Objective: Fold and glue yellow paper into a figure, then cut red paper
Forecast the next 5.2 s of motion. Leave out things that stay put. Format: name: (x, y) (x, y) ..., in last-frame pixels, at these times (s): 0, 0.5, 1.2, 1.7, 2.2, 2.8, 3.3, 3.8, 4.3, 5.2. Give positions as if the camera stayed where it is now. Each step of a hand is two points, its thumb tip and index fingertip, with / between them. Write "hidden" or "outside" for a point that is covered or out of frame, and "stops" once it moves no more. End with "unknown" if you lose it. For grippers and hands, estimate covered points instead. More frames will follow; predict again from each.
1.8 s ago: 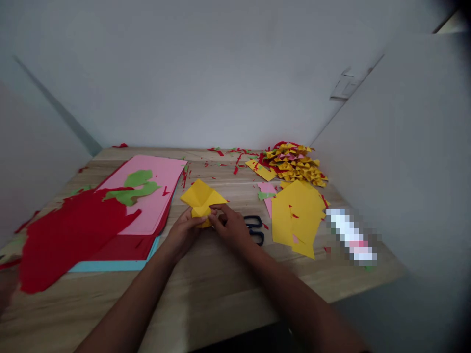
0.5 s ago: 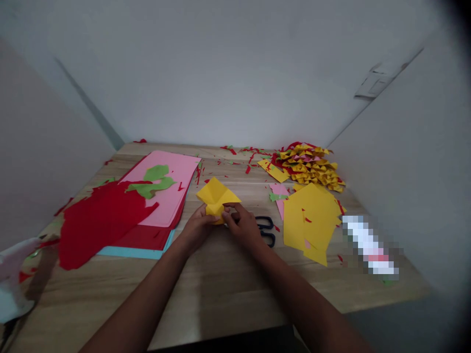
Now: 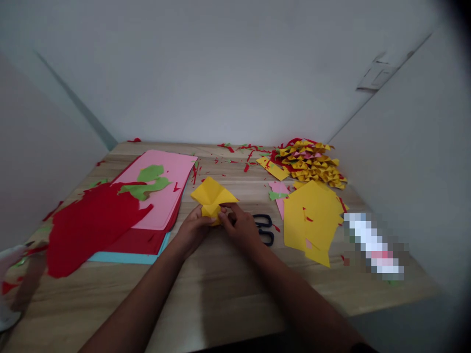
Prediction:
folded yellow paper figure: (212, 198) (221, 203) (232, 206) (232, 205) (232, 203) (229, 203) stops
right hand: (220, 215)/(219, 207) (222, 214)/(236, 232) (225, 211)/(226, 214) (224, 209)/(224, 212) (224, 208)/(222, 206) (222, 213)/(222, 207) (222, 211)/(219, 204) (223, 211)/(219, 201) (223, 210)/(218, 206) (223, 211)/(222, 210)

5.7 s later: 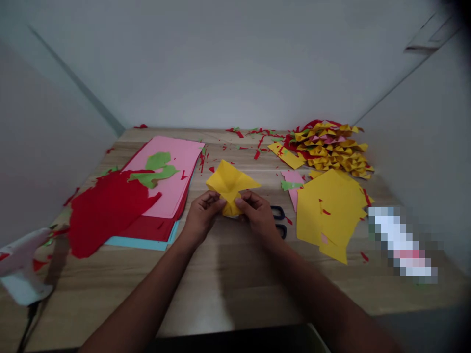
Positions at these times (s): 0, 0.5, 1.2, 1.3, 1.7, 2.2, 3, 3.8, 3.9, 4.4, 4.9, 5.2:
folded yellow paper figure: (230, 186) (225, 193) (232, 192) (233, 194) (228, 198) (225, 202) (237, 193) (229, 188) (229, 187) (227, 189) (236, 205) (233, 206)
left hand: (225, 201)/(223, 198) (227, 205)/(229, 200) (221, 197)/(220, 198) (221, 198)/(219, 201) (216, 193)/(213, 179) (220, 196)/(213, 185) (205, 188)/(205, 199) (228, 203)/(226, 197) (227, 204)/(225, 195) (225, 205)/(219, 189) (228, 211)/(228, 193) (226, 208)/(220, 190)
right hand: (235, 200)/(238, 204) (228, 208)/(232, 212) (241, 195)/(242, 190) (240, 195)/(241, 193) (236, 198)/(236, 201) (232, 201)/(233, 203) (246, 192)/(246, 195) (246, 195)/(247, 181) (243, 199)/(244, 180) (237, 205)/(232, 189) (244, 198)/(243, 183) (239, 202)/(235, 196)

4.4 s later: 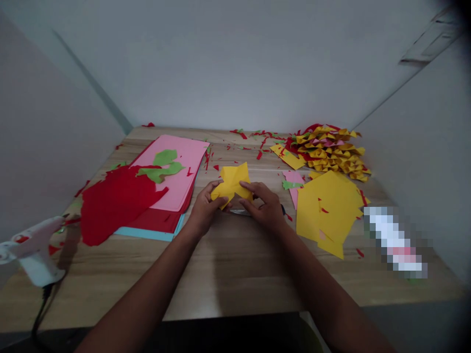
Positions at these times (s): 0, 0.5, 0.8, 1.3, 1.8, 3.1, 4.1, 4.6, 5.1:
folded yellow paper figure: (233, 184) (240, 199) (238, 200) (236, 203) (237, 208) (233, 223) (235, 227) (233, 227) (236, 223)
left hand: (231, 199)/(224, 184) (233, 205)/(233, 188) (231, 201)/(225, 185) (233, 198)/(229, 187) (236, 199)/(228, 192) (233, 196)/(234, 195) (237, 201)/(233, 209) (237, 201)/(235, 208) (235, 199)/(236, 202)
right hand: (242, 199)/(238, 184) (249, 193)/(248, 179) (243, 196)/(240, 190) (247, 193)/(245, 184) (237, 201)/(237, 191) (240, 204)/(235, 201) (236, 207)/(235, 205) (239, 207)/(242, 206) (240, 202)/(242, 200)

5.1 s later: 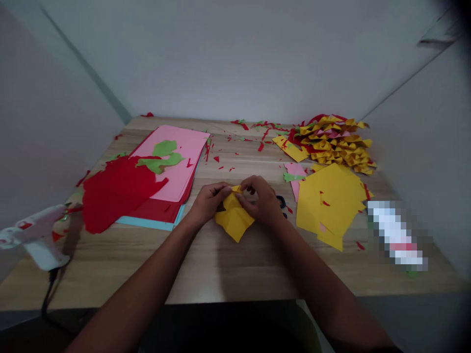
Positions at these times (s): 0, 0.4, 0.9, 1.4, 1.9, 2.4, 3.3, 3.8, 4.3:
folded yellow paper figure: (235, 214) (236, 206) (226, 208) (226, 206) (242, 210) (234, 211) (226, 211) (231, 207) (233, 206)
left hand: (234, 190)/(235, 194) (235, 192)/(234, 186) (230, 188)/(227, 195) (227, 184)/(227, 182) (237, 195)/(237, 182) (233, 194)/(235, 183) (230, 188)/(224, 180) (231, 189)/(223, 181) (232, 190)/(229, 180)
right hand: (239, 194)/(242, 191) (239, 192)/(237, 184) (237, 195)/(237, 195) (238, 193)/(232, 184) (239, 190)/(242, 191) (237, 197)/(238, 197) (236, 195)/(232, 192) (239, 191)/(234, 188) (237, 194)/(233, 189)

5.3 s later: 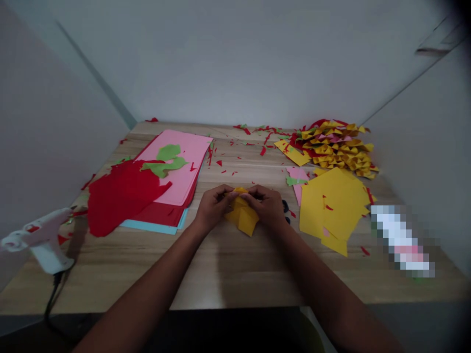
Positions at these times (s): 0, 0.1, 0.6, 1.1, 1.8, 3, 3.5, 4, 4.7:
folded yellow paper figure: (243, 212) (242, 212) (241, 220) (243, 207) (240, 210) (235, 210) (235, 209) (236, 209) (232, 215)
left hand: (239, 193)/(238, 195) (239, 195)/(239, 195) (233, 192)/(229, 205) (240, 198)/(236, 182) (239, 198)/(238, 182) (236, 197)/(237, 191) (236, 197)/(238, 189) (237, 199)/(240, 190) (236, 202)/(238, 191)
right hand: (241, 194)/(242, 196) (240, 195)/(242, 199) (239, 198)/(243, 205) (249, 187)/(251, 195) (244, 195)/(241, 184) (245, 196)/(238, 190) (244, 196)/(236, 190) (245, 198)/(237, 189) (245, 200)/(235, 191)

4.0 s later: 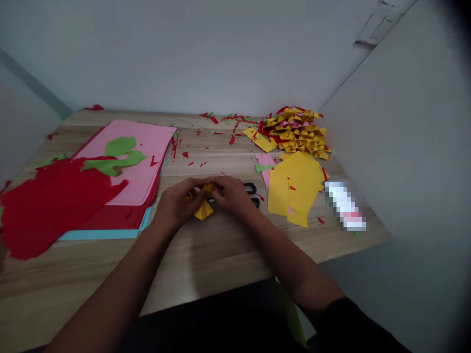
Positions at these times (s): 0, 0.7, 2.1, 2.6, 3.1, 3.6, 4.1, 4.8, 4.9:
right hand: (213, 190)/(204, 183) (214, 193)/(202, 185) (213, 195)/(198, 184) (207, 191)/(199, 184) (213, 194)/(200, 182) (216, 194)/(202, 183) (210, 190)/(202, 187) (202, 193)/(198, 179) (203, 191)/(199, 182)

